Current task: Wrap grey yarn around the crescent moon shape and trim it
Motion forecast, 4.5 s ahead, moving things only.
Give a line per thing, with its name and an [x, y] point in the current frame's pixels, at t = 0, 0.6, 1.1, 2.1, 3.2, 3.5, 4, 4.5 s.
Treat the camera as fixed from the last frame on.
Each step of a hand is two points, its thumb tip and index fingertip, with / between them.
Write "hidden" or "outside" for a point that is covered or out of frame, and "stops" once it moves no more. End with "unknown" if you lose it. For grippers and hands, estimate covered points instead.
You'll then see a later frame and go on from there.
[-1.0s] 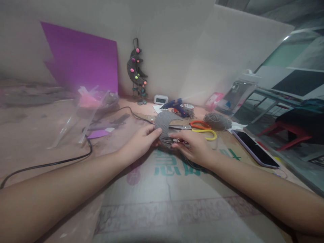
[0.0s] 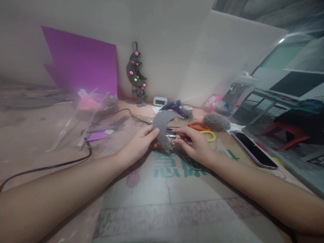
grey yarn-wrapped crescent moon: [160, 124] [162, 125] [161, 124] [165, 127] [154, 116] [154, 115] [159, 116] [152, 129]
small pink thread snips: [178, 137] [178, 137] [180, 136] [180, 133] [184, 126] [181, 131] hidden hidden
left hand: [162, 130]/[162, 137] [163, 132]/[161, 139] [162, 131]/[161, 138] [165, 132]/[163, 140] [154, 124]/[154, 132] [154, 123]/[151, 134] [163, 133]/[162, 136] [168, 139]/[166, 138]
right hand: [175, 140]/[172, 133] [175, 140]/[172, 134] [178, 138]/[173, 135] [178, 136]/[173, 130] [183, 128]/[178, 121] [179, 131]/[175, 123] [171, 146]/[174, 139] [167, 154]/[172, 145]

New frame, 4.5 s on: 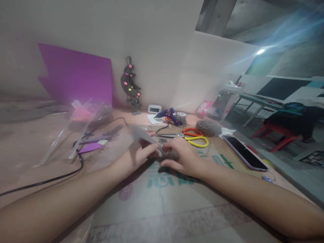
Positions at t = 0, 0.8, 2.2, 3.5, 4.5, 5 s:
grey yarn-wrapped crescent moon: [146, 137] [136, 128] [136, 127] [136, 127] [132, 126] [132, 126]
blue hot glue gun: [167, 114] [167, 114] [167, 114] [192, 134] [184, 149] [186, 150]
left hand: [162, 146]/[160, 145] [156, 134]/[152, 145] [153, 134]/[152, 147] [154, 135]/[152, 148] [150, 133]/[148, 146] [150, 133]/[148, 145]
right hand: [161, 161]/[166, 152] [164, 152]/[164, 150] [179, 131]/[176, 121] [185, 141]/[184, 141] [182, 153]/[182, 154] [183, 155]/[182, 152]

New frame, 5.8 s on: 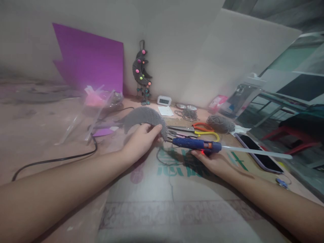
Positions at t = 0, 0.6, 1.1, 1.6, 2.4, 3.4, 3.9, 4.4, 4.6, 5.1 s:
blue hot glue gun: [196, 144] [196, 145] [195, 145] [199, 138] [181, 104] [180, 107] stops
right hand: [192, 149]/[192, 148] [191, 149]/[191, 149] [191, 149]/[193, 149] [195, 141]/[196, 148] [181, 110]/[183, 110] [162, 164]/[166, 156] [182, 135]/[182, 138] [177, 142]/[179, 139] [171, 152]/[177, 150] [170, 150]/[170, 153]

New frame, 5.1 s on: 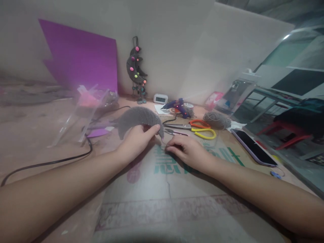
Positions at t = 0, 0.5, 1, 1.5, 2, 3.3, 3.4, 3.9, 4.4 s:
small pink thread snips: [176, 133] [176, 133] [176, 133] [176, 133] [176, 133] [176, 133] [176, 133] [182, 126] [176, 139]
left hand: [159, 126]/[154, 140] [161, 128]/[156, 143] [162, 129]/[159, 143] [162, 128]/[160, 142] [163, 128]/[161, 143] [163, 130]/[158, 145] [163, 130]/[158, 145] [161, 128]/[158, 143] [158, 127]/[154, 141]
right hand: [167, 148]/[167, 151] [172, 138]/[169, 143] [172, 137]/[171, 143] [174, 134]/[169, 133] [182, 127]/[178, 123] [177, 134]/[177, 133] [177, 134]/[175, 132] [189, 122]/[183, 122] [173, 144]/[171, 137]

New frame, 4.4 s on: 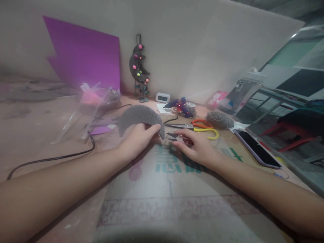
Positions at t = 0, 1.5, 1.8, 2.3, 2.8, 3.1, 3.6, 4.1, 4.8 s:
grey yarn-wrapped crescent moon: [140, 115] [140, 115] [141, 114] [146, 112] [147, 112] [146, 112] [147, 113] [146, 112] [155, 116]
small pink thread snips: [179, 138] [178, 138] [178, 137] [180, 137] [180, 136] [180, 136] [180, 137] [186, 125] hidden
left hand: [160, 126]/[156, 140] [159, 126]/[159, 139] [159, 126]/[159, 138] [165, 127]/[160, 136] [164, 135]/[162, 137] [166, 136]/[162, 138] [165, 137]/[164, 139] [163, 135]/[163, 138] [169, 144]/[167, 146]
right hand: [174, 143]/[173, 136] [175, 142]/[173, 134] [175, 142]/[174, 134] [176, 141]/[175, 134] [175, 140]/[175, 133] [175, 140]/[175, 134] [178, 141]/[176, 134] [185, 129]/[182, 122] [173, 135]/[177, 139]

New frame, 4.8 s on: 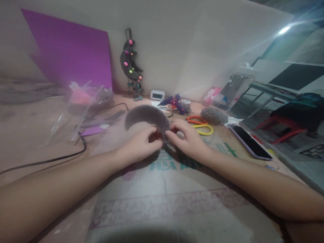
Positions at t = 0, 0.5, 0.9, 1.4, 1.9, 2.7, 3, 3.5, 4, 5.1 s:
grey yarn-wrapped crescent moon: [148, 113] [146, 112] [146, 111] [147, 112] [147, 112] [147, 112] [147, 113] [152, 113] [151, 114] [166, 123]
left hand: [163, 142]/[162, 144] [161, 127]/[157, 139] [161, 128]/[157, 138] [160, 127]/[155, 138] [160, 126]/[154, 136] [161, 129]/[156, 139] [161, 129]/[156, 140] [164, 128]/[159, 139] [162, 128]/[156, 137] [166, 134]/[162, 143]
right hand: [167, 132]/[171, 136] [170, 129]/[171, 131] [165, 141]/[169, 137] [169, 142]/[166, 145] [168, 139]/[174, 134] [164, 139]/[167, 143] [164, 138]/[167, 142] [164, 138]/[169, 142] [165, 138]/[166, 139] [169, 138]/[167, 140]

